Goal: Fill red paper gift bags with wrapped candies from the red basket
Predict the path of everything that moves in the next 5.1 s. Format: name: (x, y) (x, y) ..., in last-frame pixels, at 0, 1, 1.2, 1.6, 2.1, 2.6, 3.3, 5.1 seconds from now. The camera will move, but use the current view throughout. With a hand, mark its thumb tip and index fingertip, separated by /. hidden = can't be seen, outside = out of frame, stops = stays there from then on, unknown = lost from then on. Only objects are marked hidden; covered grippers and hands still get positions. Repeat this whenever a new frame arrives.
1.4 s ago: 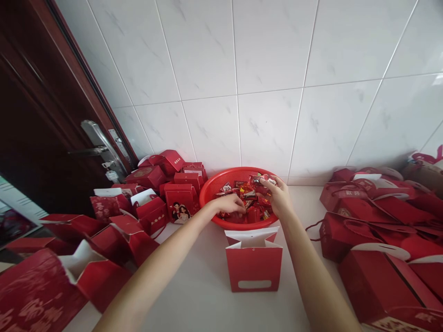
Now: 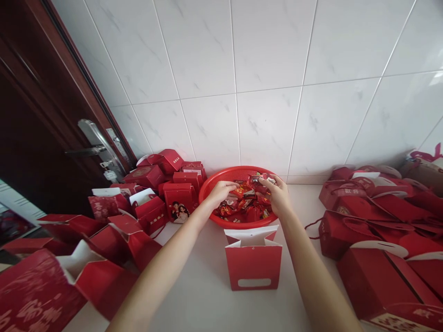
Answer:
handful of wrapped candies: (263, 181) (261, 184) (259, 185) (259, 183) (261, 176) (263, 176) (258, 213) hidden
red and gold wrapped candy: (237, 190) (245, 184) (245, 184) (247, 182) (246, 182) (233, 184) (226, 232) (230, 239)
left hand: (237, 187)/(242, 187) (247, 187)/(243, 181) (247, 187)/(244, 183) (248, 189)/(245, 182) (246, 189)/(247, 179) (237, 188)/(238, 193) (229, 240)/(215, 248) (230, 244)/(219, 254)
right hand: (258, 177)/(263, 176) (253, 183)/(256, 177) (251, 184)/(253, 177) (250, 187)/(252, 174) (254, 172)/(253, 165) (253, 176)/(253, 172) (259, 220)/(250, 208) unknown

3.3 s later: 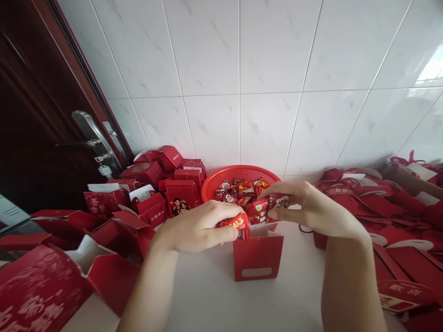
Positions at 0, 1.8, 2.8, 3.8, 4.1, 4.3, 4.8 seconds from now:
left hand: (240, 231)/(227, 238) (239, 236)/(228, 245) (248, 234)/(237, 240) (245, 228)/(246, 232) (245, 228)/(250, 226) (249, 221)/(251, 208) (244, 220)/(250, 221)

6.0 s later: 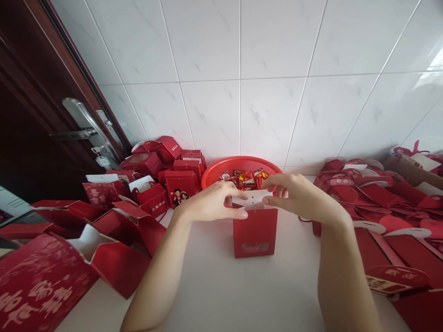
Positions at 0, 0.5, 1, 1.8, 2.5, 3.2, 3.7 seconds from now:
red paper gift bag with window: (255, 228) (250, 216) (252, 209) (252, 207) (256, 203) (241, 178) (254, 188)
left hand: (247, 214)/(252, 200) (242, 191)/(248, 183) (236, 168)/(235, 161) (239, 173)/(237, 167) (242, 176)/(238, 171) (219, 154)/(215, 153) (233, 162)/(230, 160)
right hand: (265, 197)/(262, 194) (265, 200)/(258, 182) (266, 178)/(272, 189) (268, 172)/(260, 168) (265, 167)/(262, 170) (282, 153)/(275, 144) (268, 160)/(264, 152)

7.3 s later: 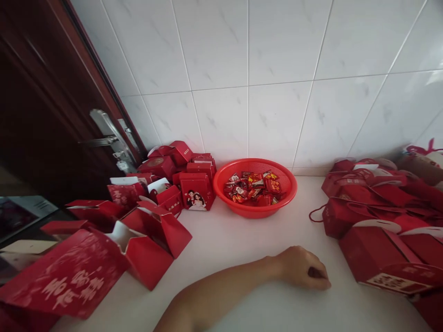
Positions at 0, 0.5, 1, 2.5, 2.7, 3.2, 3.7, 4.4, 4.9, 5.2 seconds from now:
red paper gift bag with window: (166, 228) (165, 228) (184, 224) (257, 236) stops
handful of red wrapped candies: hidden hidden hidden (261, 182) (261, 181) (262, 179) (263, 180) (270, 181) stops
red candy packet: hidden hidden hidden hidden hidden hidden hidden (262, 185) (258, 174) (259, 175)

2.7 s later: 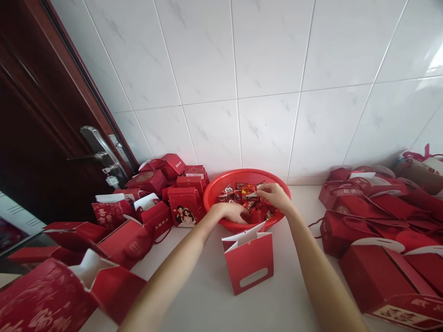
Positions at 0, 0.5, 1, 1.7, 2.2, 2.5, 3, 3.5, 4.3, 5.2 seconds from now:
handful of red wrapped candies: (254, 195) (254, 192) (256, 193) (263, 194) (266, 195) (265, 195) (268, 195) stops
red candy packet: hidden hidden hidden (255, 199) (250, 187) (251, 189) (252, 182) hidden hidden hidden
left hand: (245, 227)/(250, 224) (249, 228)/(258, 216) (253, 225)/(261, 221) (260, 213)/(259, 201) (258, 194)/(256, 181) (262, 196)/(256, 190) (259, 188)/(254, 174) (255, 187)/(256, 181) (253, 210)/(259, 208) (251, 216)/(255, 213)
right hand: (257, 191)/(259, 198) (258, 189)/(257, 192) (260, 189)/(259, 192) (262, 187)/(260, 189) (261, 188)/(257, 186) (256, 186)/(256, 188) (259, 182)/(261, 186) (265, 173)/(264, 184) (268, 176)/(273, 180) (271, 175)/(274, 182)

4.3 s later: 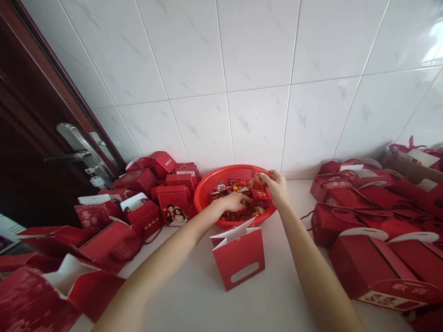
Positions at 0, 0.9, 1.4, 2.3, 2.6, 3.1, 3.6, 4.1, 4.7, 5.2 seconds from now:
left hand: (245, 206)/(252, 204) (244, 212)/(248, 210) (246, 216)/(249, 212) (246, 199)/(249, 200) (242, 209)/(247, 211) (241, 212)/(244, 213) (237, 196)/(229, 200) (250, 215)/(260, 209) (256, 186)/(251, 198) (231, 193)/(229, 195)

